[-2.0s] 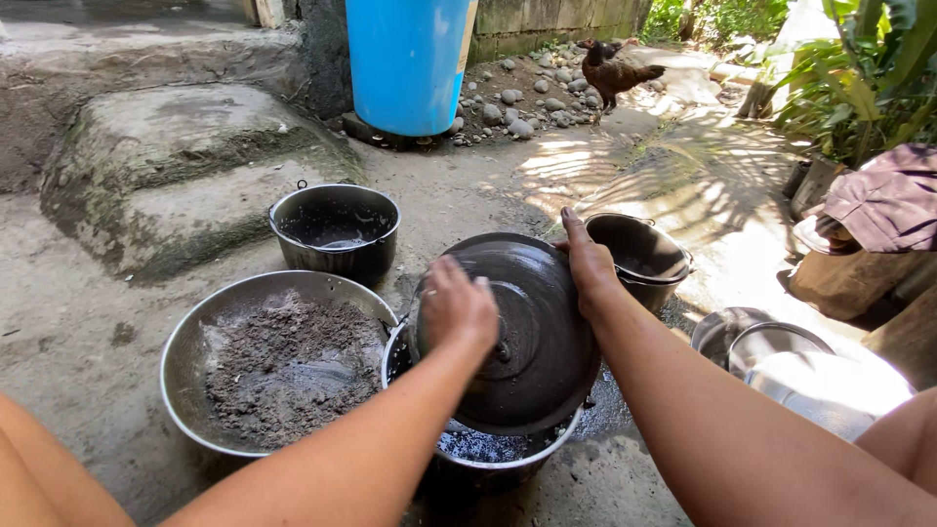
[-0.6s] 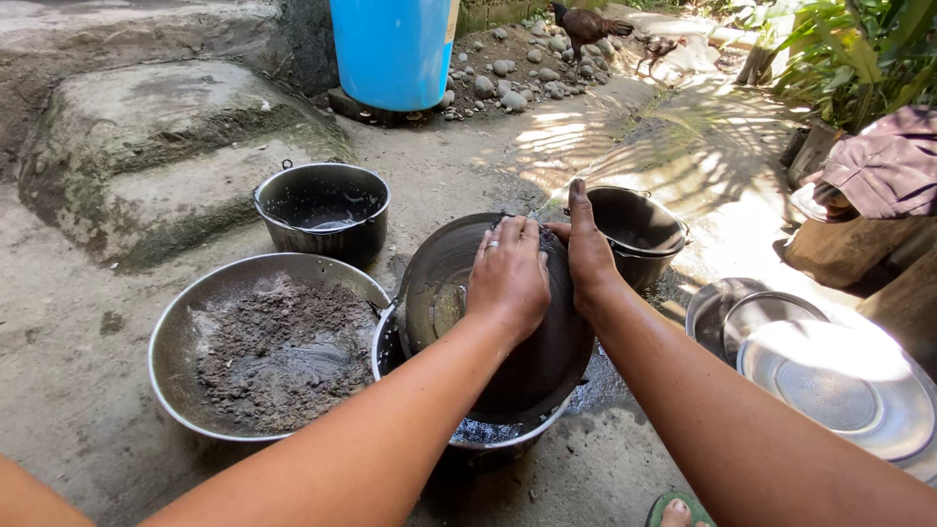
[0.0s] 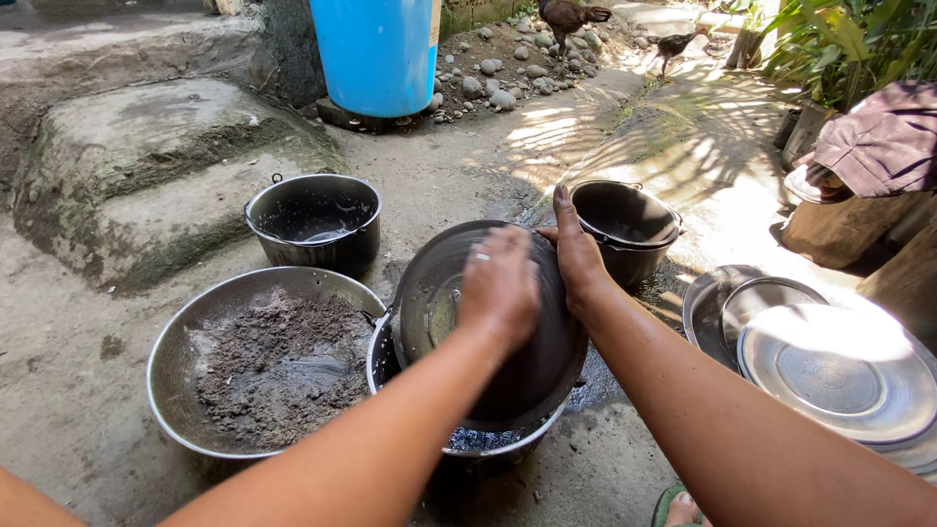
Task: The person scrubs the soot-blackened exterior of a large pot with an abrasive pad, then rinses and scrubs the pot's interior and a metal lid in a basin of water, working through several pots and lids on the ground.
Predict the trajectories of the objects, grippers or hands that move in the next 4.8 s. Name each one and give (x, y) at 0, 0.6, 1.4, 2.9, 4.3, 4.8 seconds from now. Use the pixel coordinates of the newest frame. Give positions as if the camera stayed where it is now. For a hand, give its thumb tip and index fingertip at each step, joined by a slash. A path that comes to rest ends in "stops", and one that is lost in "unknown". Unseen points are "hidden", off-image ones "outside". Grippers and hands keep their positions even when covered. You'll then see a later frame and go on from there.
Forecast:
soot-blackened metal pot lid: (489, 325) (492, 342) (485, 344) (490, 330) stops
left hand: (529, 265)/(520, 233) (476, 273)/(459, 251) (549, 328)/(549, 295) (464, 344)/(469, 306) (460, 286)/(456, 262) (449, 362)/(448, 315)
right hand: (563, 194)/(531, 234) (588, 218)/(542, 257) (583, 228)/(532, 265) (557, 276)/(543, 263) (560, 283)/(542, 269) (562, 282)/(550, 267)

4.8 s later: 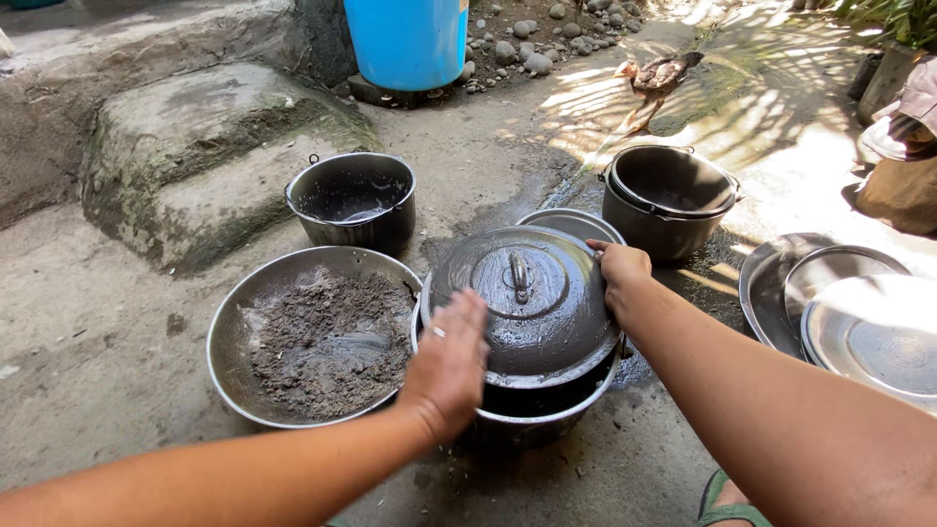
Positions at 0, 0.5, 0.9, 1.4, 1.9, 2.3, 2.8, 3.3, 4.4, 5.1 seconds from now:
soot-blackened metal pot lid: (523, 305) (520, 294) (518, 295) (520, 292) (521, 294) (521, 295) (514, 295) (506, 294) (522, 300) (524, 308)
left hand: (480, 339)/(478, 292) (479, 240)/(471, 218) (492, 278)/(487, 274) (584, 244)/(577, 247) (485, 324)/(496, 303) (518, 327)/(525, 304) (566, 259)/(561, 259) (558, 249)/(551, 252) (522, 222)/(522, 229) (467, 239)/(466, 227)
right hand: (597, 255)/(585, 240) (605, 258)/(590, 238) (602, 258)/(587, 238) (605, 254)/(591, 238) (605, 256)/(589, 239) (608, 258)/(592, 238) (604, 255)/(589, 238) (598, 258)/(581, 239) (615, 220)/(586, 233) (591, 209)/(581, 221)

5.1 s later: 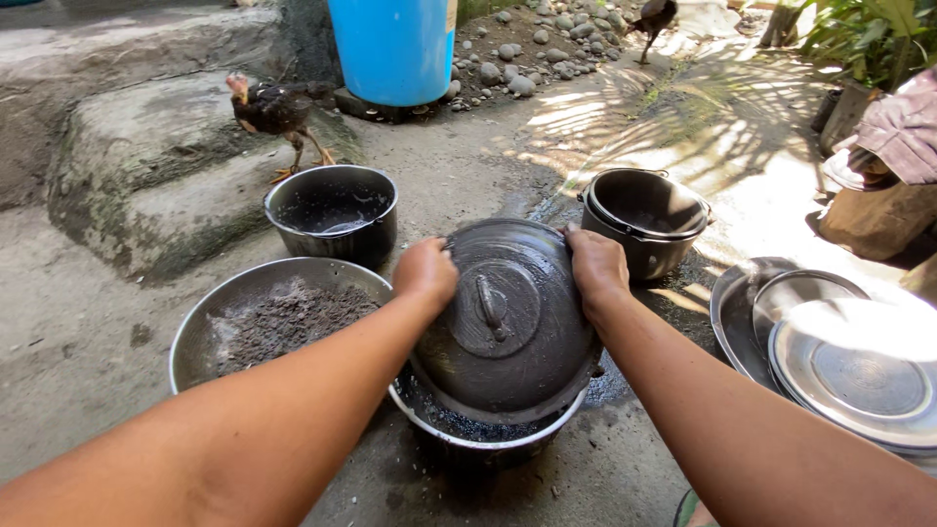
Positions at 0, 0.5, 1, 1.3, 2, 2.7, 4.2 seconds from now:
soot-blackened metal pot lid: (502, 321) (493, 323) (502, 249) (479, 256) (503, 213) (510, 285) (508, 328)
dark scouring pad: hidden hidden hidden hidden (455, 127) (400, 200) (487, 248)
left hand: (447, 250)/(447, 239) (446, 250)/(447, 238) (528, 323)/(545, 283) (497, 178)/(492, 159) (448, 141)/(449, 118) (386, 172)/(403, 176) (475, 217)/(474, 223)
right hand: (568, 225)/(559, 237) (560, 238)/(551, 241) (595, 212)/(582, 213) (563, 185)/(551, 186) (589, 203)/(546, 204) (579, 252)/(546, 231) (572, 230)/(566, 241)

